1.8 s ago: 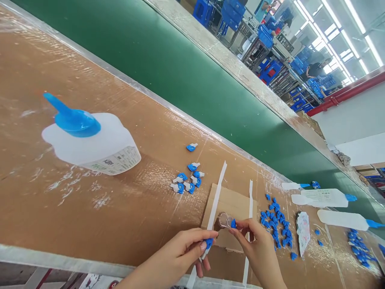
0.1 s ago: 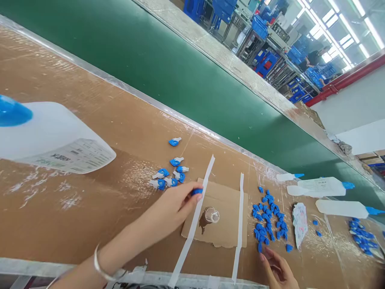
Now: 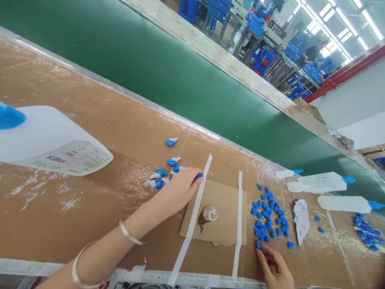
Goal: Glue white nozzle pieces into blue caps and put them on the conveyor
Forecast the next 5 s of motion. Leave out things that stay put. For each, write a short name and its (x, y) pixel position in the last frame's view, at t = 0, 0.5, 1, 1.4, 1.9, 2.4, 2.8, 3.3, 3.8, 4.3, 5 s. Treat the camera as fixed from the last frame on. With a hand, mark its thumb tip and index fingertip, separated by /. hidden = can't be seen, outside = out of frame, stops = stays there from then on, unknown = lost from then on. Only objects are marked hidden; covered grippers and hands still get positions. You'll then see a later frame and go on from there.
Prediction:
blue piece with white nozzle: (199, 176) (203, 153) stops
blue piece with white nozzle: hidden hidden hidden (180, 204) (174, 197) (187, 214) (216, 231) (210, 214) (210, 166) (204, 167) (204, 167)
small blue cap: (258, 245) (257, 246) (257, 247) (251, 249) (218, 216) (224, 220) (228, 236) hidden hidden hidden hidden
left hand: (201, 178)/(206, 180) (182, 168)/(190, 167) (183, 169)/(183, 172) (162, 206)/(183, 210) (166, 205)/(179, 203) (184, 216)/(198, 211) (218, 233)/(223, 224) (217, 217)/(218, 216) (208, 172)/(212, 169) (163, 175)/(167, 173) (180, 182)/(183, 187)

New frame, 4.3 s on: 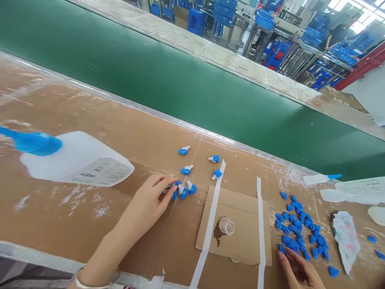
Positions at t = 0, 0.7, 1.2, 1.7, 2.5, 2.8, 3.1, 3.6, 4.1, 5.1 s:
blue piece with white nozzle: hidden hidden (200, 230) (202, 230) (231, 255) (221, 249) (199, 205) (204, 188) (204, 182) (204, 182)
blue piece with white nozzle: hidden hidden hidden hidden hidden hidden (183, 196) (183, 194) (183, 191) (192, 243)
small blue cap: (282, 249) (278, 247) (264, 245) (231, 230) (239, 257) hidden hidden hidden hidden hidden
small blue cap: hidden hidden hidden hidden hidden hidden (294, 260) (287, 258) (272, 252) (234, 237)
left hand: (174, 186)/(178, 183) (192, 192)/(195, 197) (202, 238)/(208, 230) (199, 226)/(212, 226) (226, 251)/(241, 247) (225, 255)/(230, 250) (206, 209)/(206, 205) (208, 196)/(210, 184) (177, 193)/(183, 190) (200, 241)/(202, 241)
right hand: (281, 254)/(284, 252) (278, 251)/(279, 248) (261, 247)/(264, 244) (232, 234)/(234, 234) (236, 266)/(238, 258) (244, 274)/(242, 257) (301, 266)/(298, 258) (290, 267)/(288, 260) unknown

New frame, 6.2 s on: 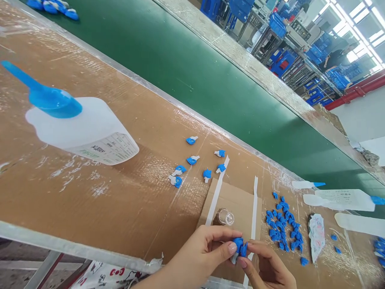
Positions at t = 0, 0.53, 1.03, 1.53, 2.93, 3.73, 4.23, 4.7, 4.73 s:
blue piece with white nozzle: (237, 246) (204, 207) (212, 186) (211, 181) stops
blue piece with white nozzle: (192, 161) (192, 161) (192, 161) (196, 165) (234, 239) (205, 211) (211, 189) stops
small blue cap: hidden hidden (281, 248) hidden (243, 245) hidden hidden hidden hidden
left hand: (245, 246)/(247, 239) (213, 216)/(210, 210) (210, 191)/(212, 180) (197, 166)/(199, 158) (243, 249)/(243, 231) (213, 218)/(210, 213) (206, 193)/(207, 185) (190, 144)/(198, 145) (190, 145)/(196, 146)

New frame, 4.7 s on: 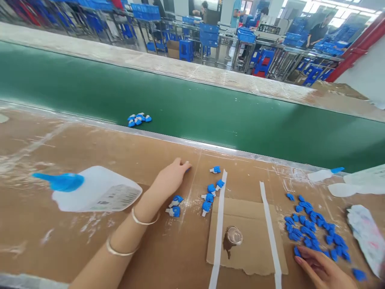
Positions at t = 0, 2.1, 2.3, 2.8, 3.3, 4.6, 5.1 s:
blue piece with white nozzle: hidden (202, 244) (197, 226) (207, 219) stops
blue piece with white nozzle: (174, 211) (174, 211) (174, 211) (177, 208) (178, 208) (237, 265) (218, 249)
small blue cap: hidden hidden (292, 240) (293, 241) (283, 250) hidden hidden
left hand: (182, 171)/(189, 169) (208, 249)/(212, 243) (201, 226)/(201, 224) (178, 220)/(183, 216) (178, 200)/(179, 201) (236, 267)/(247, 259) (222, 251)/(223, 247)

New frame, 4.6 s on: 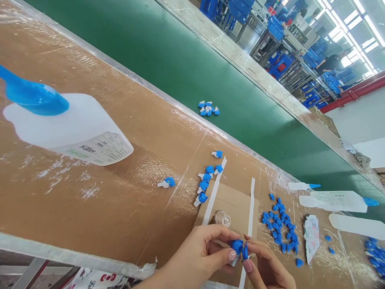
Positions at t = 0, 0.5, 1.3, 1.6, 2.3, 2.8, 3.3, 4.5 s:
blue piece with white nozzle: (236, 249) (212, 230) (189, 161) stops
blue piece with white nozzle: (168, 183) (168, 183) (168, 183) (173, 183) (179, 203) (191, 236) (218, 242) (185, 184)
small blue cap: hidden hidden (275, 239) (270, 232) (270, 241) (230, 225) (244, 249) hidden
left hand: (247, 254)/(244, 245) (221, 234)/(218, 229) (184, 170)/(181, 166) (165, 186)/(169, 179) (182, 206)/(182, 202) (197, 247)/(195, 238) (221, 241)/(224, 237) (193, 182)/(185, 166)

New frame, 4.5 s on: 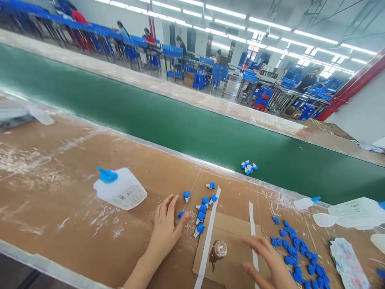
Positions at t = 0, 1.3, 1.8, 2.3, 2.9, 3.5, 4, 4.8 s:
bunch of blue and white nozzle pieces: (248, 168) (240, 176) (189, 213) (190, 222) (178, 225) (173, 231) stops
small blue cap: hidden hidden hidden hidden outside outside outside (220, 246)
left hand: (186, 211)/(182, 199) (224, 173)/(227, 169) (187, 203)/(193, 192) (196, 230)/(203, 221) (189, 246)/(195, 241) (185, 270)/(192, 247) (185, 261)/(191, 259) (188, 252)/(203, 262)
right hand: (243, 257)/(237, 238) (235, 178)/(233, 173) (182, 224)/(175, 207) unknown

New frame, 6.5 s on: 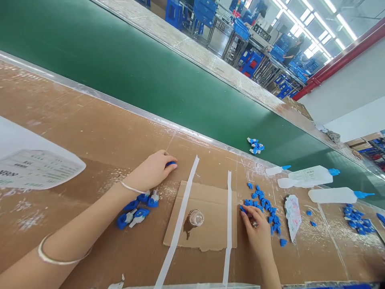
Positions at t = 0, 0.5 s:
small blue cap: (242, 209) (245, 220)
left hand: (177, 161)/(178, 162) (156, 198)/(161, 190)
right hand: (243, 211)/(240, 207) (243, 222)/(247, 222)

